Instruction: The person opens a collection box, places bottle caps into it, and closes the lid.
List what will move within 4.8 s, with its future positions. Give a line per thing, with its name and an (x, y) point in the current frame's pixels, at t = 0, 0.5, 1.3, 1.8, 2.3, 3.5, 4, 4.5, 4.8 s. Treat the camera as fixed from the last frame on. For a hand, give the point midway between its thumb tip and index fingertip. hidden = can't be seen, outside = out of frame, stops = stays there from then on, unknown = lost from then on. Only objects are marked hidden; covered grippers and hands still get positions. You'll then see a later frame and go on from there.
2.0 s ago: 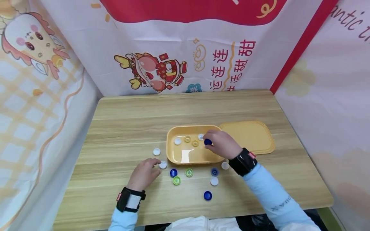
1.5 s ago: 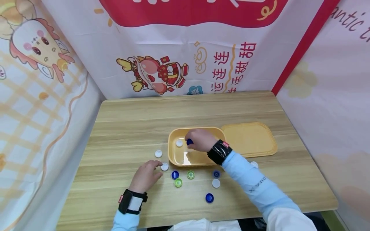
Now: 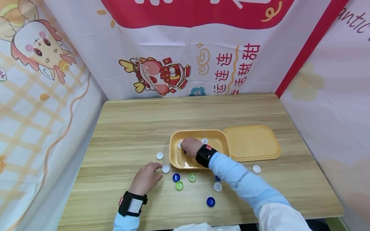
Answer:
white bottle cap: (166, 169) (166, 169) (166, 170) (167, 170) (167, 170) (169, 154) (191, 147) (205, 146) (208, 147)
left hand: (161, 171) (162, 170) (166, 170) (167, 170) (166, 171) (170, 154) (191, 148) (204, 146) (206, 147)
right hand: (185, 152) (186, 147) (228, 159) (237, 163) (237, 167) (238, 170) (241, 172) stops

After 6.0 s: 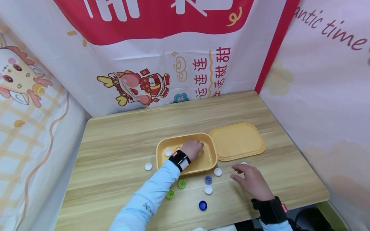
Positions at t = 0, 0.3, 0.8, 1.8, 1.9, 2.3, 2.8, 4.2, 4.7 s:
white bottle cap: (218, 171) (218, 171) (218, 171) (216, 171) (216, 171) (216, 171) (216, 172) (205, 151) (187, 151)
left hand: (198, 149) (197, 149) (190, 159) (172, 185) (170, 186) (162, 187) (156, 187) stops
right hand: (228, 171) (227, 170) (223, 170) (212, 171) (211, 171) (210, 172) (210, 172) (198, 153) (181, 153)

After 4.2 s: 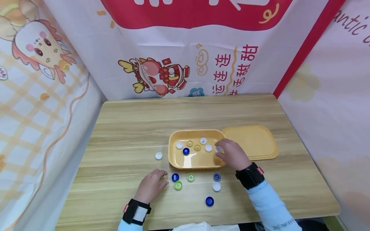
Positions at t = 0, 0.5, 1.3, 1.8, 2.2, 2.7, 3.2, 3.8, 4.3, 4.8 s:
white bottle cap: (220, 150) (200, 147) hidden hidden hidden (193, 153) stops
left hand: (166, 178) (165, 179) (162, 181) (161, 181) (162, 181) (170, 177) (174, 176) (176, 176) (176, 177) (173, 175)
right hand: (212, 150) (195, 148) (189, 153) (188, 153) (189, 152) (194, 145) (208, 152) (226, 166) (227, 170) (225, 173)

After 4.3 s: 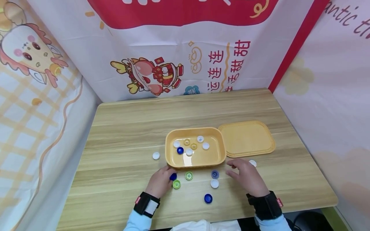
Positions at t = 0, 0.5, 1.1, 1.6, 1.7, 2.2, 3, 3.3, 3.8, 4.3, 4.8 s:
dark blue bottle cap: (173, 176) (170, 175) (171, 162) (192, 149) (195, 147) (203, 148) (209, 155) stops
left hand: (173, 176) (170, 175) (171, 162) (190, 150) (193, 148) (202, 149) (204, 153) (204, 154) (203, 153) (193, 150) (180, 168)
right hand: (223, 168) (221, 170) (222, 172) (226, 175) (226, 175) (231, 176) (231, 176) (231, 176) (229, 176) (226, 176) (218, 177)

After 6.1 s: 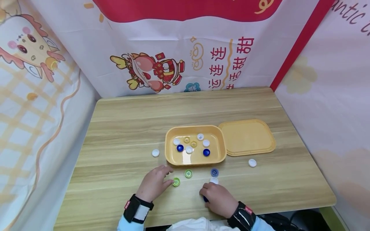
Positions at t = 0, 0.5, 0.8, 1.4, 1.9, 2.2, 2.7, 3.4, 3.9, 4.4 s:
dark blue bottle cap: (206, 198) (205, 198) (206, 195) (210, 180) (206, 167) (203, 159) (201, 146) (198, 143) stops
right hand: (200, 201) (201, 201) (201, 198) (203, 182) (199, 169) (196, 161) (196, 150) (197, 147) stops

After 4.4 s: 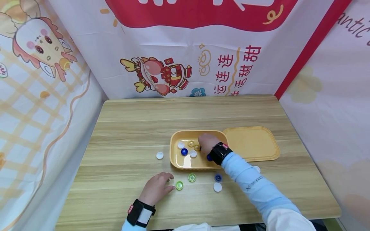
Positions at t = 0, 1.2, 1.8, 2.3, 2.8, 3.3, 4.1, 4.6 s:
left hand: (172, 183) (173, 184) (174, 184) (177, 184) (179, 183) (181, 184) stops
right hand: (200, 149) (201, 148) (201, 146) (203, 150) (206, 159) (214, 169) (213, 179) (212, 181)

